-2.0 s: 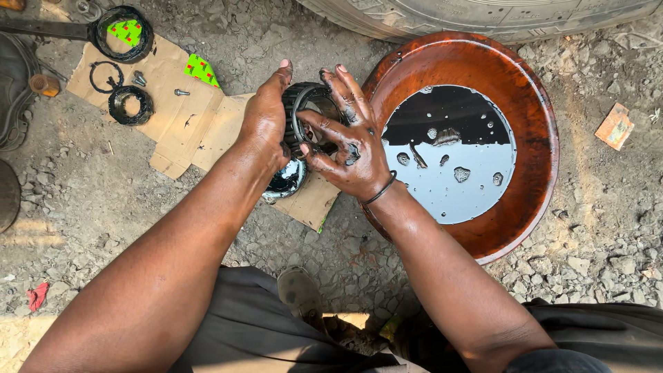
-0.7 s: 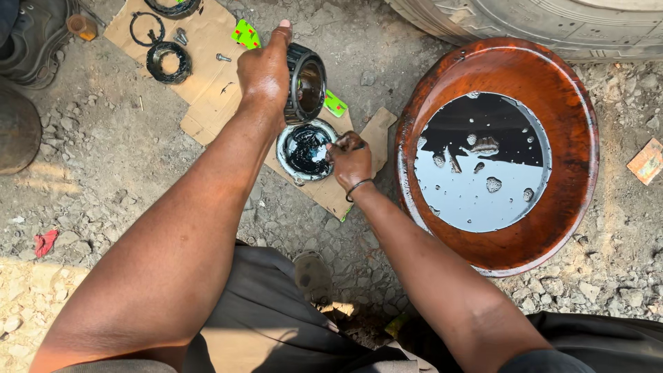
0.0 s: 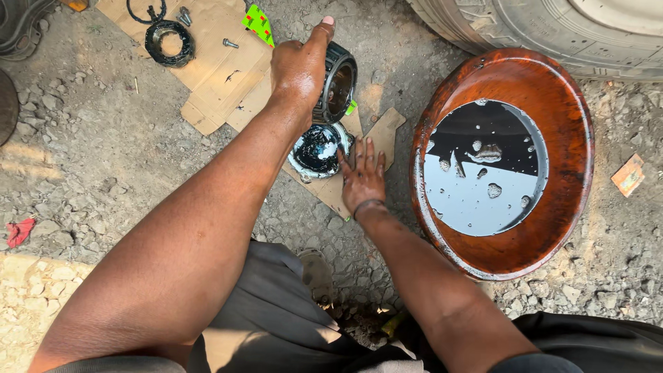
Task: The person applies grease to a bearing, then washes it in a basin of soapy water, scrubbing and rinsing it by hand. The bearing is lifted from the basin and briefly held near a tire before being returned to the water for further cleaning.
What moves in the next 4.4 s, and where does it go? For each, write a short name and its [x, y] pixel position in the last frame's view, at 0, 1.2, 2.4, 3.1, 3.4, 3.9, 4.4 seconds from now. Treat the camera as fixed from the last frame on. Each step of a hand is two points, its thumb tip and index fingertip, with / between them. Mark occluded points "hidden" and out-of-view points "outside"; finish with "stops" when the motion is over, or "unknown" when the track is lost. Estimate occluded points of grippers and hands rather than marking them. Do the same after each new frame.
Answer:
metal roller bearing: [334, 85] [362, 81] [436, 182] [449, 183] [446, 183] [436, 173] [437, 179]
reddish-brown plastic basin: [501, 164] [501, 164] [501, 164] [496, 200] [488, 195] [483, 186] [477, 183]
left hand: [329, 23]/[322, 62] [361, 17]/[367, 32] [443, 200]/[431, 175] [446, 199]/[444, 172] [442, 199]/[440, 171] [444, 195]/[430, 168] [436, 193]/[426, 185]
right hand: [353, 178]/[340, 150] [359, 168]/[361, 146] [448, 179]/[451, 186] [582, 204]/[585, 213] [573, 205]/[573, 214] [548, 226]/[555, 233] [531, 236]/[551, 234]

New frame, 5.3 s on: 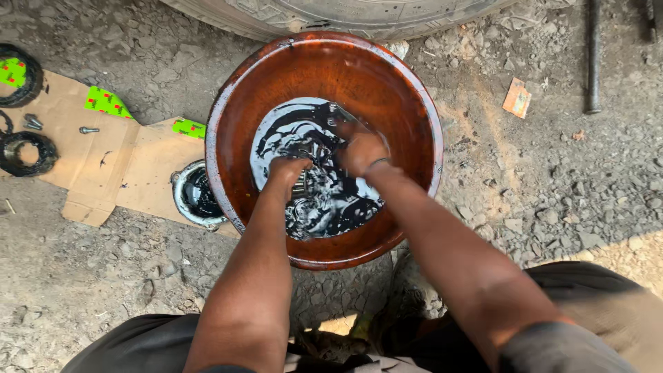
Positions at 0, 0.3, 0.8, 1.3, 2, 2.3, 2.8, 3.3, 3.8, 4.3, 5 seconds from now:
metal roller bearing: [302, 176] [311, 178] [317, 164] [309, 156] [333, 149] [320, 147] [329, 146] [345, 160] [335, 162] stops
reddish-brown plastic basin: [323, 150] [323, 150] [323, 150] [323, 150] [323, 150] [323, 150] [323, 150] [363, 149] [367, 152] [393, 159] [378, 162]
left hand: [313, 166]/[305, 168] [305, 169]/[301, 168] [319, 171]/[299, 162] [320, 161]/[313, 158] [340, 171]/[326, 159] [325, 147]/[311, 151] [326, 160]/[309, 153] [313, 139]/[306, 133] [249, 122]/[230, 127] [298, 119]/[277, 118] [304, 125]/[286, 129]
right hand: [342, 155]/[341, 128] [337, 183]/[333, 172] [351, 183]/[359, 165] [314, 169]/[322, 153] [332, 145]/[332, 134] [321, 149]/[318, 149] [376, 121]/[388, 118] [438, 115]/[446, 113] [437, 130]/[448, 140] [478, 136]/[487, 145] [491, 131]/[497, 133]

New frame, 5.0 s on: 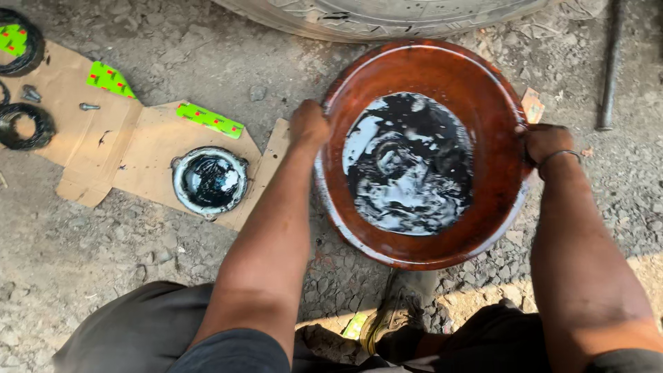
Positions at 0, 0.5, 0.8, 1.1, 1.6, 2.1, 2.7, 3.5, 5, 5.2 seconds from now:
metal roller bearing: [394, 157] [394, 157] [394, 157] [394, 157] [394, 157] [376, 155] [357, 152] [346, 145] [359, 138] [361, 140]
reddish-brown plastic basin: [423, 154] [396, 141] [389, 138] [388, 133] [390, 138] [410, 133] stops
left hand: [335, 112]/[315, 115] [284, 117]/[272, 114] [275, 114]/[262, 115] [278, 112]/[260, 111] [278, 110]/[248, 91] [356, 172]/[354, 169] [350, 172]/[347, 177] [340, 165]/[329, 155] [350, 159]/[336, 145] [352, 159]/[336, 138]
right hand: [520, 132]/[524, 135] [488, 121]/[483, 120] [476, 106]/[480, 108] [472, 98]/[482, 102] [467, 107]/[483, 115] [378, 178]/[374, 159] [373, 176]/[379, 164] [362, 151]/[360, 151] [383, 134]/[390, 127] [369, 165]/[366, 147]

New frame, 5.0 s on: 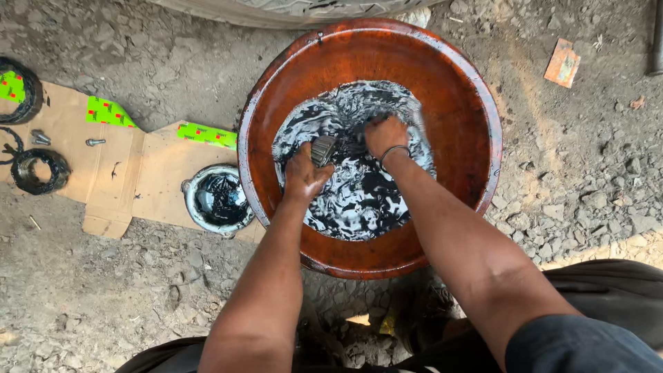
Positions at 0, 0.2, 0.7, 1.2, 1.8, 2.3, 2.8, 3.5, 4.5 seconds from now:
metal roller bearing: [325, 152] [328, 154] [325, 158] [317, 166] [328, 164] [319, 162] [324, 164] [323, 163] [316, 166]
right hand: [362, 134]/[369, 124] [351, 170]/[346, 150] [344, 157]/[341, 142] [327, 162]/[319, 157] [339, 157]/[332, 154] [332, 159]/[334, 148] [335, 159]/[330, 155] [333, 156]/[328, 154] [334, 162]/[326, 158]

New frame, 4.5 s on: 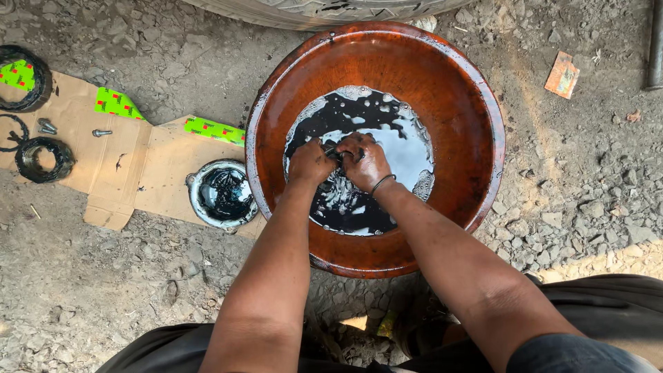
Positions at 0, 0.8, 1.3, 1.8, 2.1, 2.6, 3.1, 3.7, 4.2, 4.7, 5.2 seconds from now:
metal roller bearing: [333, 157] [328, 157] [335, 161] [330, 163] [330, 172] [333, 155] [334, 159] [341, 162] [334, 158] [338, 169] [338, 166]
left hand: [331, 162]/[320, 147] [329, 161]/[317, 152] [329, 157]/[312, 139] [331, 162]/[315, 141] [334, 176]/[322, 167] [331, 155]/[326, 151] [329, 164]/[320, 154] [334, 159]/[321, 144] [332, 163]/[326, 148] [333, 169]/[319, 150] [328, 163]/[318, 159]
right hand: [348, 155]/[341, 151] [338, 152]/[334, 149] [351, 146]/[347, 146] [348, 162]/[351, 153] [348, 163]/[344, 157] [342, 150]/[339, 148] [350, 151]/[347, 152] [355, 159]/[354, 158] [350, 156]/[348, 154] [348, 169]/[351, 163] [344, 156]/[340, 155]

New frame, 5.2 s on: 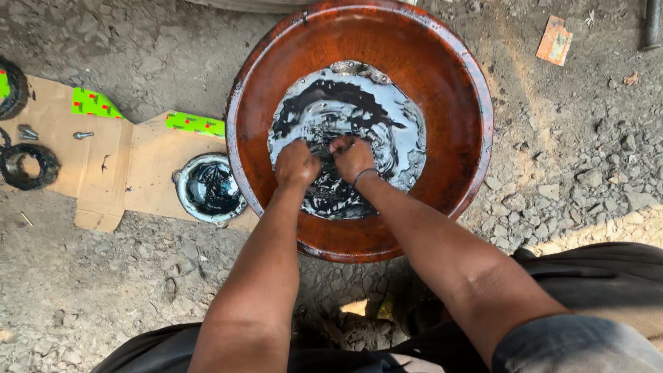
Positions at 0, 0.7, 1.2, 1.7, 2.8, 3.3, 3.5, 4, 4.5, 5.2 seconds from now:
metal roller bearing: [323, 157] [316, 150] [320, 149] [314, 151] [313, 171] [320, 155] [314, 163] [319, 152] [313, 169] [311, 163]

